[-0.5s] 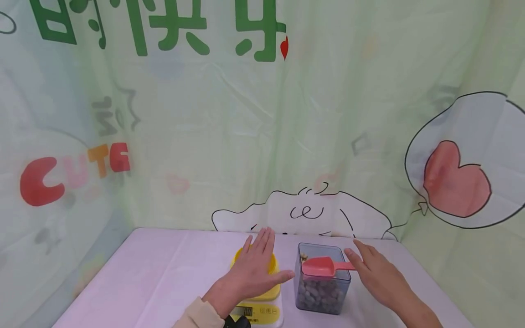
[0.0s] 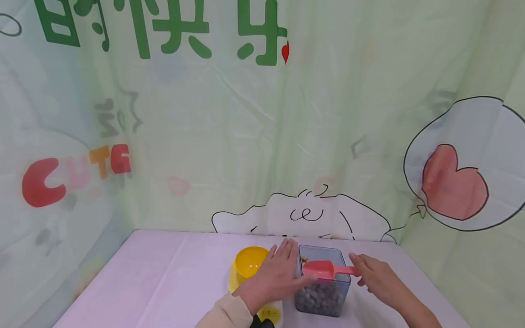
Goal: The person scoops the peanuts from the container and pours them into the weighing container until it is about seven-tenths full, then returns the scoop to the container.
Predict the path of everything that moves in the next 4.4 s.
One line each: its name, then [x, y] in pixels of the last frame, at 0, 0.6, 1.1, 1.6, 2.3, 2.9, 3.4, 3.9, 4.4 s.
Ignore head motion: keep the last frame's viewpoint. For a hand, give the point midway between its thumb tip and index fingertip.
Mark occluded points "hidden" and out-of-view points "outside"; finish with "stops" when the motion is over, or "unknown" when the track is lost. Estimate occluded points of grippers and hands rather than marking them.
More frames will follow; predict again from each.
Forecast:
pink plastic scoop: [326, 270] [328, 269] [331, 266] [336, 260] [335, 270] [327, 270] stops
right hand: [360, 259] [361, 265] [366, 256] [364, 247] [355, 256] [347, 258] [352, 257] [357, 256] [361, 258]

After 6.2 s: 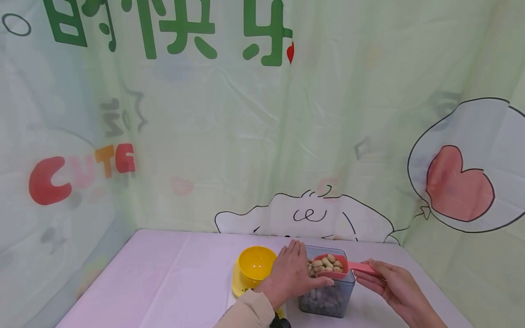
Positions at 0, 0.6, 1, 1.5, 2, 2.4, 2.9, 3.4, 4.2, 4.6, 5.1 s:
pink plastic scoop: [342, 265] [343, 261] [340, 256] [326, 252] [310, 248] [297, 247] [288, 252] [287, 254] [292, 249] [305, 244] [323, 245]
left hand: [329, 261] [328, 260] [317, 256] [293, 251] [271, 253] [263, 260] [264, 263] [263, 264] [262, 259] [269, 253] [281, 250]
right hand: [379, 258] [378, 253] [375, 250] [362, 244] [346, 239] [331, 238] [317, 239] [314, 241] [323, 238] [338, 234] [359, 235]

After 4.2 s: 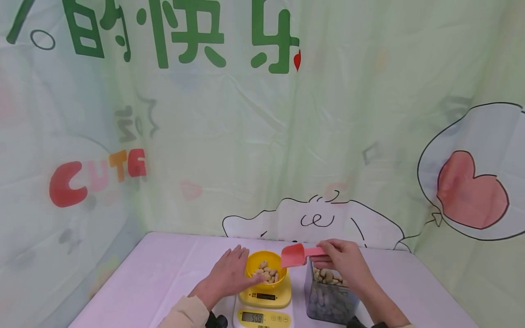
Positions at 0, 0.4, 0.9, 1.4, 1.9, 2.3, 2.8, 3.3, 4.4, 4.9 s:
pink plastic scoop: [299, 254] [312, 248] [331, 250] [342, 257] [348, 264] [349, 270] [349, 274] [343, 277] [336, 277] [334, 274]
left hand: [269, 264] [276, 257] [288, 254] [307, 252] [326, 259] [335, 266] stops
right hand: [330, 243] [346, 239] [367, 241] [379, 246] [382, 253] [379, 257] [370, 261] [363, 265] [358, 265] [359, 263]

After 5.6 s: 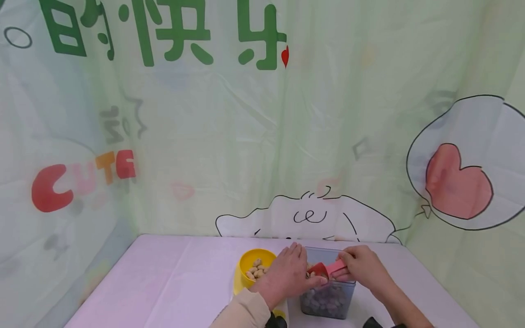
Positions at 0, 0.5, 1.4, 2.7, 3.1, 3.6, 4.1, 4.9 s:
pink plastic scoop: [326, 270] [326, 270] [334, 269] [343, 261] [341, 260] [329, 257] [310, 253] [288, 252]
left hand: [328, 264] [327, 264] [328, 265] [327, 265] [321, 262] [302, 259] [281, 255] [268, 266]
right hand: [349, 258] [349, 258] [367, 256] [380, 253] [377, 250] [364, 246] [344, 240] [319, 239]

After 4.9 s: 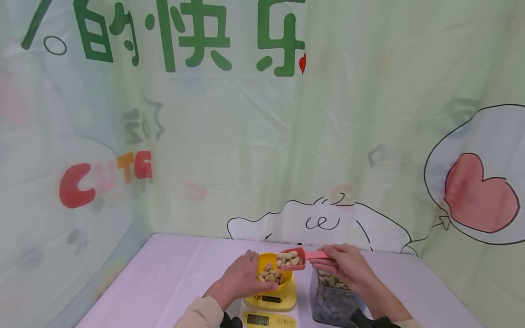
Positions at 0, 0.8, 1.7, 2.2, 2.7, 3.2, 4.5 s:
pink plastic scoop: [301, 258] [294, 262] [301, 255] [311, 251] [331, 250] [347, 253] [354, 272]
left hand: [280, 270] [280, 272] [280, 271] [281, 268] [299, 258] [319, 256] [341, 270]
right hand: [332, 245] [321, 252] [334, 247] [347, 245] [370, 244] [388, 249] [381, 261]

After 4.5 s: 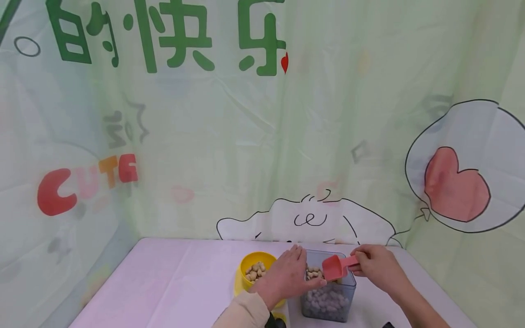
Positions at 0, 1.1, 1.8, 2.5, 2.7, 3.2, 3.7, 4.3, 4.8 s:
pink plastic scoop: [340, 266] [332, 272] [321, 270] [323, 273] [323, 274] [325, 272] [330, 271] [338, 270] [342, 264]
right hand: [365, 254] [353, 260] [347, 261] [344, 263] [345, 264] [349, 261] [361, 258] [370, 257] [378, 256]

